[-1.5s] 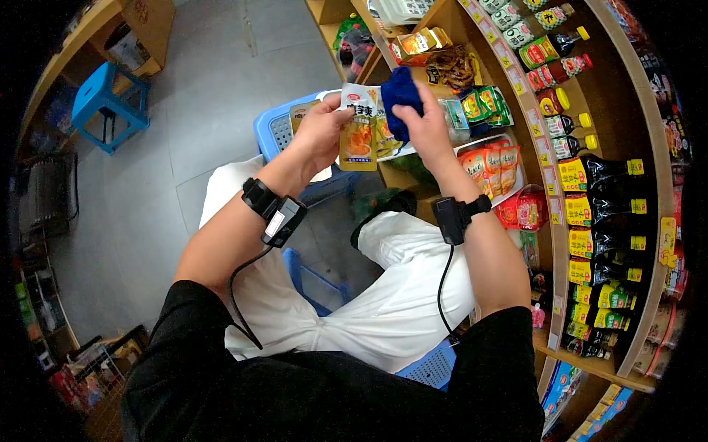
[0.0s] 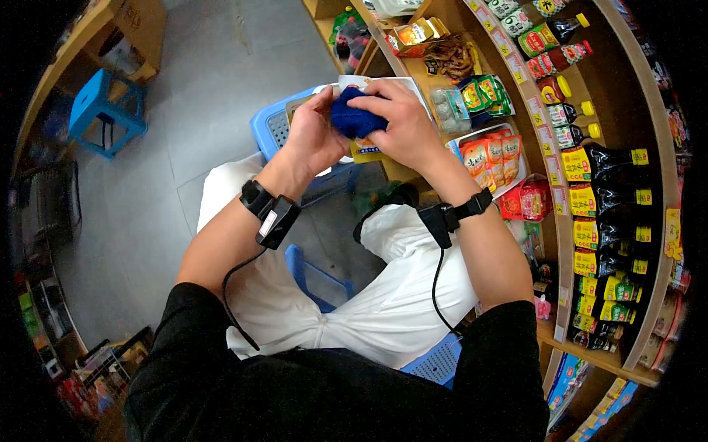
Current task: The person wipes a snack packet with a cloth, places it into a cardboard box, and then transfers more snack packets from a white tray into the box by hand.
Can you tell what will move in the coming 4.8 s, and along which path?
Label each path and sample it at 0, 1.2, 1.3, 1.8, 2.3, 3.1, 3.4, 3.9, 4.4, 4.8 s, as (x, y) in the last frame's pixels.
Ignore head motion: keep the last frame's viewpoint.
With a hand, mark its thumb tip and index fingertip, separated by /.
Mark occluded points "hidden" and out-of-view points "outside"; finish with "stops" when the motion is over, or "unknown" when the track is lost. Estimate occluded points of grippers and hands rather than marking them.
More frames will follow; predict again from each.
dark blue cloth: (354, 115) (359, 117) (351, 126) (357, 122) (389, 122) (358, 122) (361, 129) (383, 102) (365, 115) (378, 107)
yellow and white snack packet: (361, 133) (341, 97) (336, 94) (327, 93) (335, 96) (352, 93) (356, 95) (371, 119) (368, 110) (367, 133)
left hand: (333, 85)/(358, 86) (326, 85)/(340, 75) (320, 81)/(338, 73) (304, 77)/(322, 65) (314, 83)/(329, 71) (329, 83)/(352, 81) (344, 95)/(352, 79) (363, 123)/(368, 96) (361, 122)/(365, 92) (366, 124)/(363, 96)
right hand: (372, 117)/(359, 98) (374, 126)/(365, 104) (366, 134)/(355, 113) (367, 132)/(359, 111) (386, 103)/(377, 101) (367, 132)/(358, 108) (377, 130)/(360, 114) (393, 109)/(386, 88) (378, 120)/(367, 101) (391, 114)/(381, 92)

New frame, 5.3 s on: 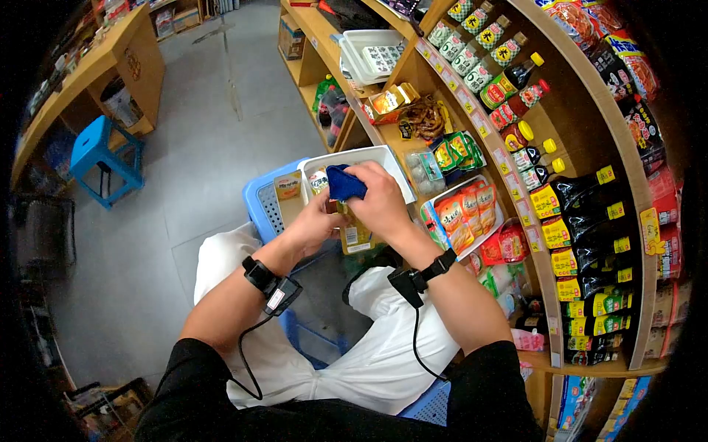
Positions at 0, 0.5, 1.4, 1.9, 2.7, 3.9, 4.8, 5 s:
dark blue cloth: (344, 183) (364, 184) (351, 183) (355, 185) (362, 185) (364, 183) (346, 177) (337, 184)
yellow and white snack packet: (353, 219) (333, 195) (337, 205) stops
yellow and white snack packet: hidden hidden hidden (293, 183) (283, 182) (315, 186) (347, 208) (347, 210)
left hand: (348, 215)/(350, 194) (328, 193)/(331, 174) (292, 176)/(293, 168) (285, 186)/(285, 173) (280, 176)/(273, 174) (288, 157)/(294, 165) (337, 188)/(344, 176) (338, 188)/(344, 175)
right hand: (352, 192)/(346, 170) (355, 181)/(356, 177) (344, 191)/(352, 180) (349, 195)/(356, 188) (358, 196)/(365, 189) (356, 178)/(356, 179) (350, 185)/(350, 162) (343, 191)/(339, 168)

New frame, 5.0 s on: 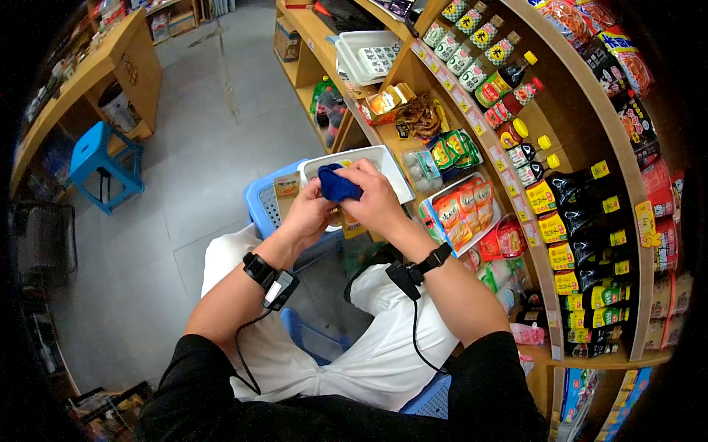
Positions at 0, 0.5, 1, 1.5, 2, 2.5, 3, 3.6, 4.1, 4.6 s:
dark blue cloth: (337, 185) (351, 172) (345, 173) (328, 203) (342, 187) (330, 194) (337, 190) (321, 208) (349, 179) (357, 180)
yellow and white snack packet: (347, 210) (355, 208) (351, 205) (328, 181) (328, 183) (325, 177) (312, 170) (308, 165) (310, 169) (321, 174)
left hand: (338, 189)/(343, 176) (344, 205)/(352, 177) (337, 191)/(345, 168) (306, 169)/(325, 160) (315, 171)/(325, 160) (307, 170)/(330, 167) (304, 167)/(310, 155) (301, 167)/(306, 157) (299, 168)/(304, 156) (308, 171)/(318, 161)
right hand: (343, 192)/(339, 169) (353, 180)/(353, 160) (353, 180)/(346, 160) (342, 210)/(327, 192) (350, 193)/(341, 174) (342, 201)/(331, 180) (345, 200)/(336, 178) (336, 212)/(320, 192) (355, 186)/(351, 168) (342, 187)/(347, 181)

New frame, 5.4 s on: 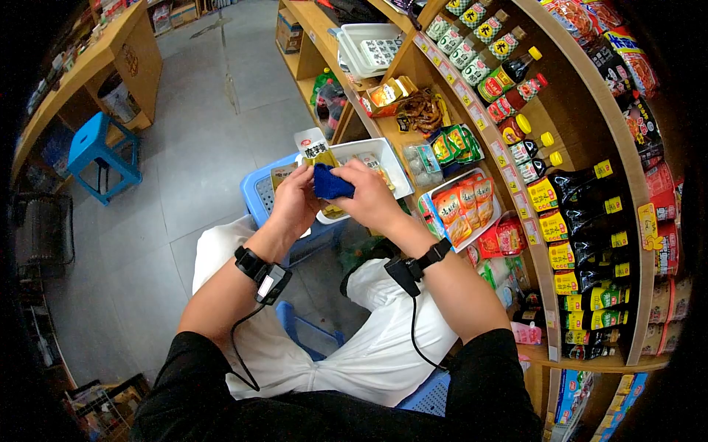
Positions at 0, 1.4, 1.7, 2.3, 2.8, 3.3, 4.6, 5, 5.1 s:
dark blue cloth: (331, 183) (335, 180) (351, 167) (335, 178) (348, 167) (359, 175) (347, 172) (354, 173) (353, 172)
yellow and white snack packet: (321, 160) (337, 173) (345, 194) (346, 206) (349, 205) (327, 180) (338, 190) stops
left hand: (312, 163)/(325, 159) (337, 189)/(340, 172) (339, 193)/(343, 172) (345, 205)/(348, 187) (344, 208)/(348, 180) (323, 187)/(324, 166) (276, 170)/(269, 159) (277, 171)/(274, 167) (277, 168)/(274, 165)
right hand: (334, 193)/(333, 173) (340, 189)/(335, 167) (352, 174)/(352, 156) (343, 186)/(338, 163) (354, 174)/(355, 157) (345, 173)/(344, 174) (338, 180)/(347, 175) (346, 180)/(356, 176) (345, 181)/(354, 177)

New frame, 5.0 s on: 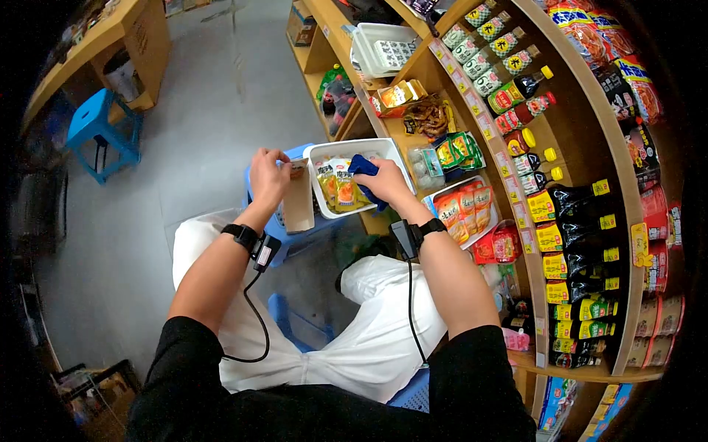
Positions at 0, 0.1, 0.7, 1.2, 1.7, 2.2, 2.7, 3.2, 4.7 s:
dark blue cloth: (363, 170) (362, 169) (363, 172) (364, 171) (356, 171) (374, 163) (355, 164) (371, 155) (354, 172)
yellow and white snack packet: (294, 172) (295, 167) (291, 158) (295, 168) (326, 178) (337, 174) (360, 204) (363, 200) (349, 193)
left hand: (287, 161)/(284, 157) (287, 158)/(284, 155) (287, 156)/(285, 154) (282, 143)/(279, 143) (299, 143)/(298, 144) (329, 160)/(336, 156) (353, 179)/(361, 168) (355, 186)/(364, 171) (337, 166)/(349, 162)
right hand: (355, 176)/(364, 173) (354, 177)/(363, 174) (357, 179)/(363, 174) (357, 180)/(364, 175) (344, 176)/(342, 172) (362, 170)/(365, 168) (357, 173)/(359, 151) (370, 165)/(374, 148) (360, 179)/(358, 161)

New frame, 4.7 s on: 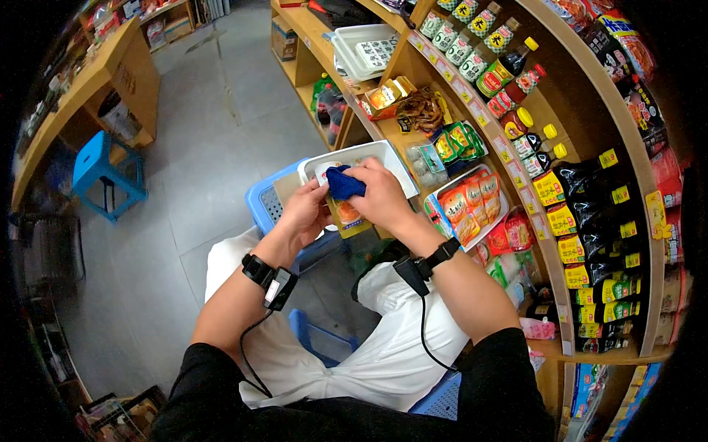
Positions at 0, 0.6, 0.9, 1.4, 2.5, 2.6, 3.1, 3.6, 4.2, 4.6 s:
dark blue cloth: (344, 183) (325, 208) (348, 181) (357, 181) (337, 202) (338, 201) (356, 178) (338, 190) (371, 171) (439, 179)
yellow and white snack packet: (344, 204) (315, 173) (311, 177) (321, 177) (329, 177) (332, 178) (340, 186) (349, 216) (344, 202) (341, 197)
left hand: (327, 179)/(339, 174) (300, 167)/(307, 159) (296, 167)/(304, 159) (302, 166)/(313, 158) (320, 174)/(323, 159) (322, 177)/(324, 159) (329, 188)/(332, 163) (346, 210)/(349, 190) (343, 208)/(344, 185) (337, 200)/(335, 179)
right hand: (352, 190)/(347, 171) (340, 215)/(326, 196) (350, 188)/(347, 169) (346, 184)/(346, 179) (347, 204)/(335, 189) (349, 201)/(338, 187) (362, 183)/(358, 164) (349, 195)/(340, 177) (373, 183)/(374, 166) (436, 185)/(443, 181)

